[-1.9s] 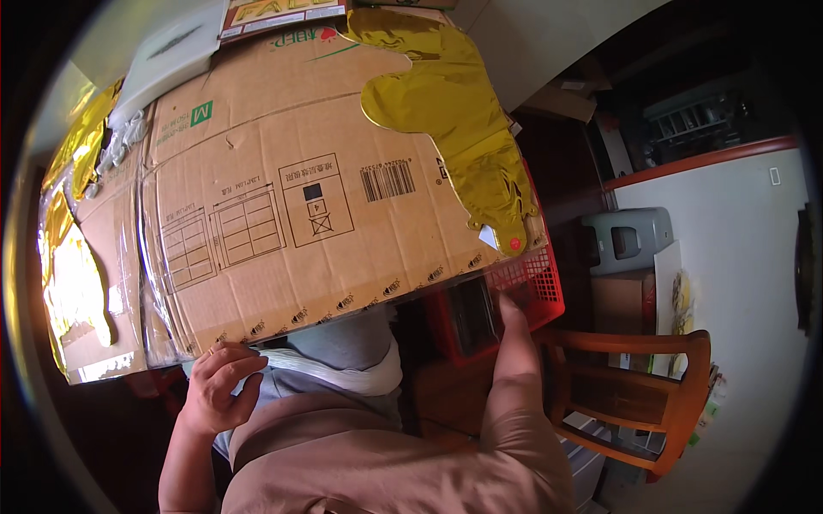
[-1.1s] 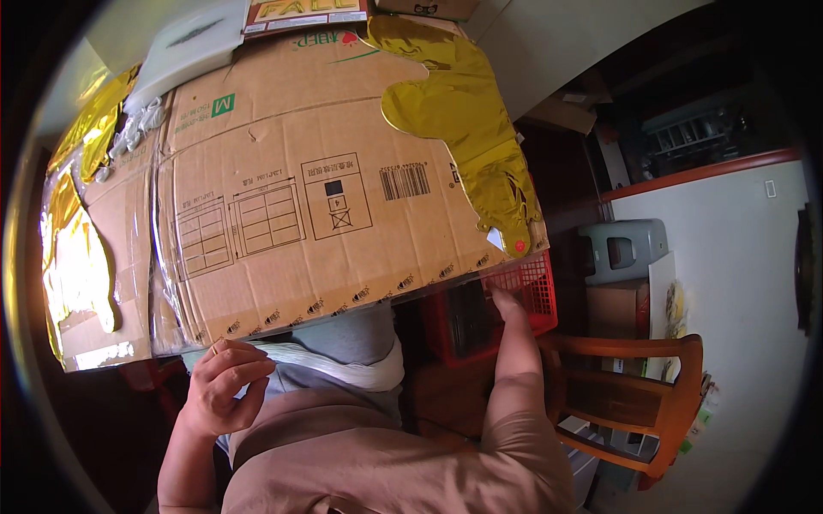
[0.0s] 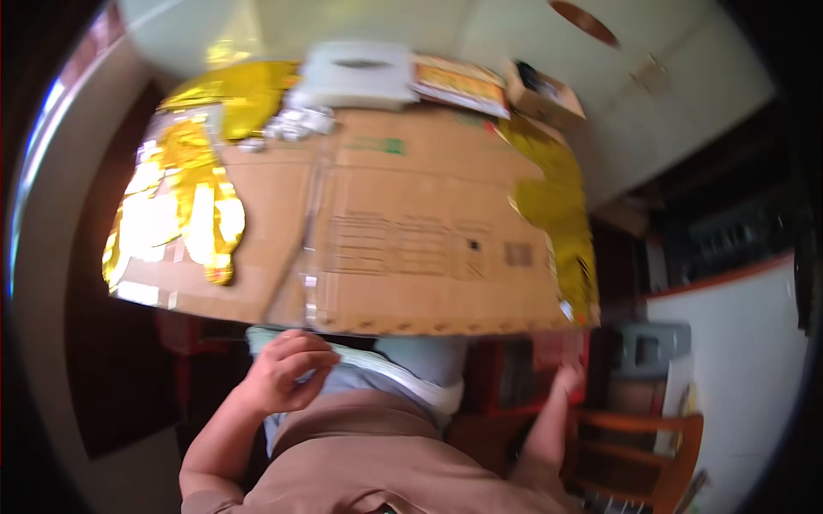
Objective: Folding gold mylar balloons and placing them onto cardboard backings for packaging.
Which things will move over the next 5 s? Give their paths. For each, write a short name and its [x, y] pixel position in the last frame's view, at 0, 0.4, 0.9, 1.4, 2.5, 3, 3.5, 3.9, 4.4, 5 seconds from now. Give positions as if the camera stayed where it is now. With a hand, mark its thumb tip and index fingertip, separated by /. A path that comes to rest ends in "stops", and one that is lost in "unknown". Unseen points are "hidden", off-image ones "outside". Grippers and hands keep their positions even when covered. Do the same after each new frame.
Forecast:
gold foil letter A balloon: [180, 199] [180, 199] [179, 199] [179, 195] [134, 138] [123, 38] outside [364, 236] [381, 217] [372, 233]
left hand: [325, 365]/[337, 359] [218, 299]/[215, 286] [224, 275]/[224, 264] [205, 222]/[199, 215] [196, 193]/[193, 158] [195, 192]/[196, 162] [183, 156]/[181, 135] [324, 264]/[334, 215] [338, 243]/[351, 202] [287, 109]/[280, 98]
right hand: [571, 360]/[571, 354] [508, 268]/[502, 268] [247, 238]/[238, 236] [232, 227]/[236, 224] [93, 74]/[100, 69] unknown

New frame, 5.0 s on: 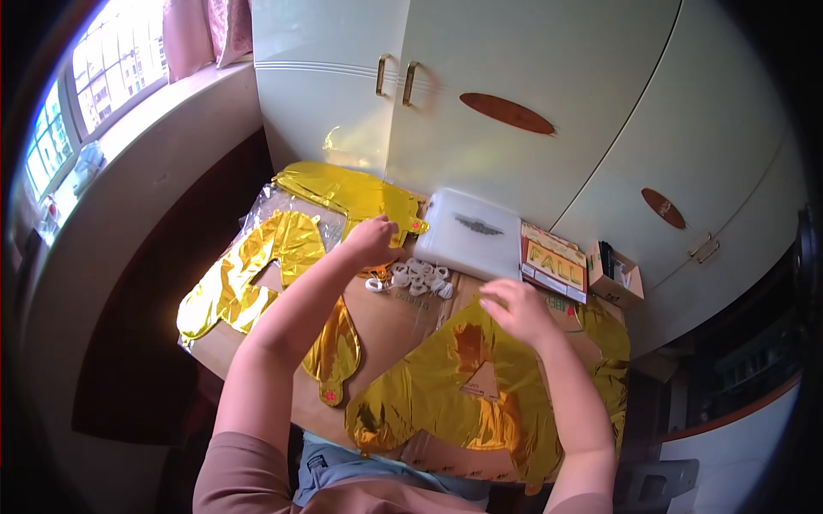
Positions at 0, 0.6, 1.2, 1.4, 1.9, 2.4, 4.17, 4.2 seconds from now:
gold foil letter L balloon: [363, 199] [364, 196] [365, 195] [365, 196] [365, 195] [371, 209] [608, 393] [619, 377]
left hand: [401, 250]/[394, 234] [410, 225]/[406, 222] [411, 235]/[422, 232] [411, 236]/[415, 233] [414, 227]/[405, 223] [397, 193]/[395, 194] [560, 212]/[533, 139] [542, 232]/[508, 135]
right hand: [484, 302]/[483, 289] [427, 229]/[425, 226] [430, 229]/[424, 224] [430, 229]/[422, 224] [429, 229]/[425, 224] [392, 230]/[398, 224] [643, 340]/[650, 302] [653, 333]/[653, 299]

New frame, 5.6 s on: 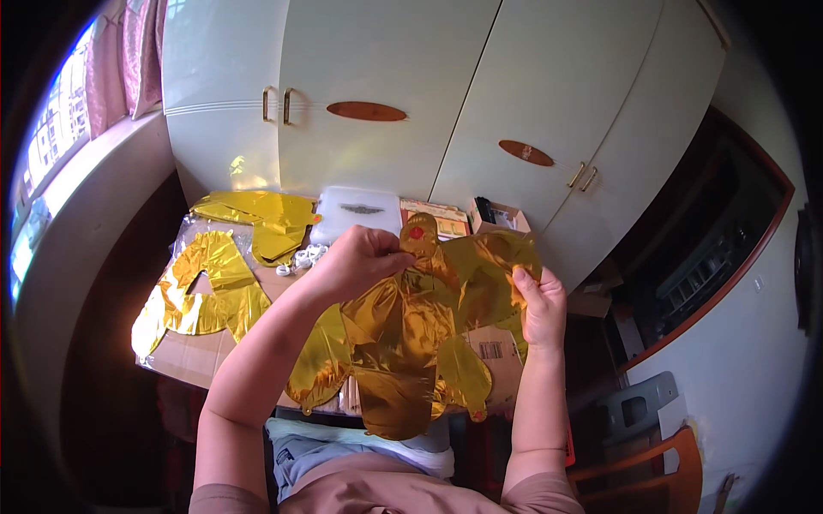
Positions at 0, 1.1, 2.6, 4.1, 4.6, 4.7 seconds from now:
gold foil letter L balloon: [418, 302] [396, 309] [389, 304] stops
gold foil letter F balloon: [531, 320] [531, 320] [517, 313] stops
left hand: [411, 255]/[401, 266] [366, 283]/[362, 268] [528, 382]/[535, 375] [538, 375]/[537, 375] [542, 352]/[537, 350] [541, 351]/[534, 348]
right hand: [518, 271]/[514, 257] [457, 267]/[457, 269] [542, 341]/[541, 344] [536, 343]/[541, 346] [570, 326]/[569, 329] [562, 334]/[562, 335]

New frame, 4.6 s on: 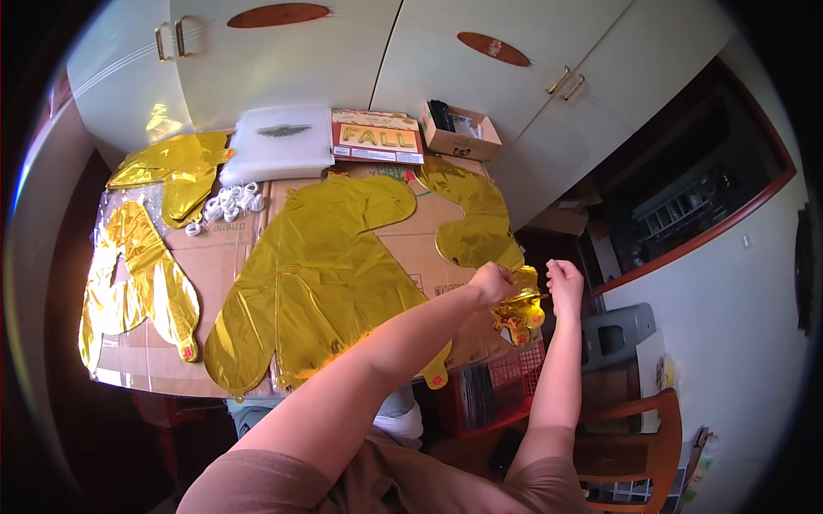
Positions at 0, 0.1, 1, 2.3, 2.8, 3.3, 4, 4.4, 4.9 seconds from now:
gold foil letter F balloon: [482, 234] [482, 235] [499, 226] [415, 58] [397, 61] [308, 304] [283, 285] [288, 283] [309, 281]
left hand: [516, 293]/[510, 288] [515, 291]/[506, 285] [518, 200]/[513, 206] outside unknown
right hand: [549, 260]/[548, 264] [540, 271]/[540, 272] [503, 296]/[510, 284] [480, 226]/[488, 215] [393, 165]/[376, 160] [401, 189]/[388, 166] [357, 167]/[349, 153] [347, 180]/[344, 168] [354, 173]/[355, 161]

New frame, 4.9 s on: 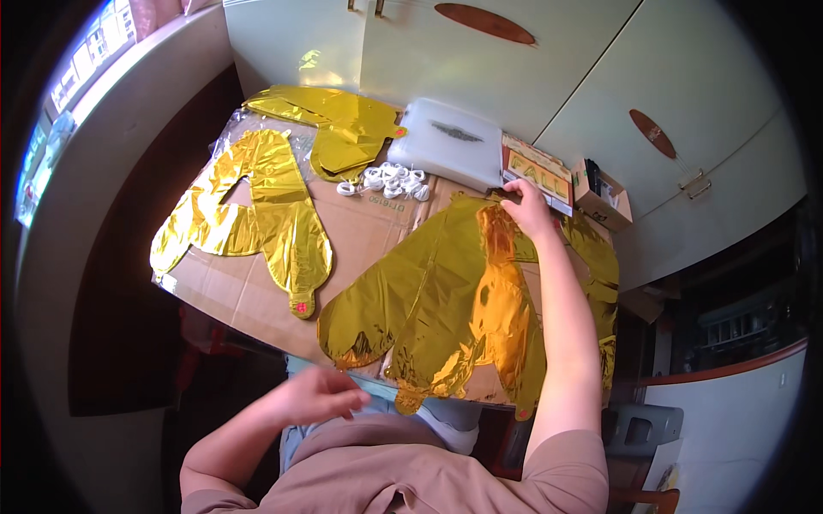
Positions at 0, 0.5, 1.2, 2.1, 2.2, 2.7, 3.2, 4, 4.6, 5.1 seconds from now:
gold foil letter A balloon: [392, 296] [401, 300] [441, 304] [449, 328] [450, 330] [454, 330] [455, 309] [456, 313] [450, 326] [450, 326]
gold foil letter F balloon: [460, 289] [507, 288] [507, 288] [507, 288] [507, 288] [507, 288] [507, 288] [507, 288] [507, 288] [501, 278]
left hand: [368, 396]/[360, 403] [342, 344]/[307, 286] [399, 366]/[405, 316] [429, 368]/[440, 346] [412, 314]/[425, 308] [434, 240]/[439, 231] [431, 247]/[436, 233] [438, 249]/[443, 229] [443, 267]/[445, 242] [446, 269]/[447, 244]
right hand: [505, 200]/[510, 188] [469, 294]/[473, 273] [469, 292]/[471, 272] [430, 282]/[432, 255] [431, 284]/[434, 257] [431, 288]/[434, 264] [411, 368]/[412, 335] [410, 399]/[404, 373] [519, 264]/[523, 254] [542, 236]/[557, 231]

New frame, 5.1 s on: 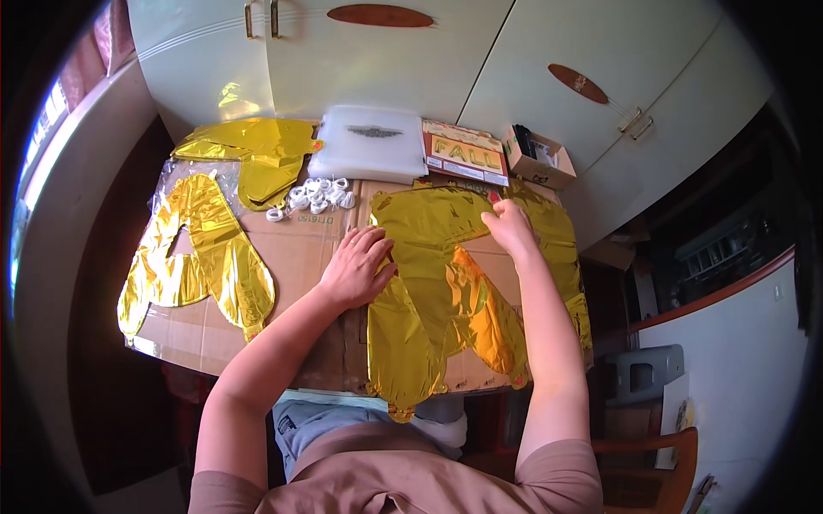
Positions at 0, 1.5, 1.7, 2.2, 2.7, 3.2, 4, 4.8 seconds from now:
gold foil letter F balloon: [435, 267] [410, 283] [415, 284] [406, 278] [408, 283] [411, 275] [410, 272] [418, 265]
right hand: [487, 213]/[502, 204] [425, 230]/[423, 224] [386, 217]/[379, 210] [387, 209]/[378, 201] [396, 225]/[395, 207] [392, 202]/[393, 189] [414, 193]/[414, 186] [432, 201]/[442, 187]

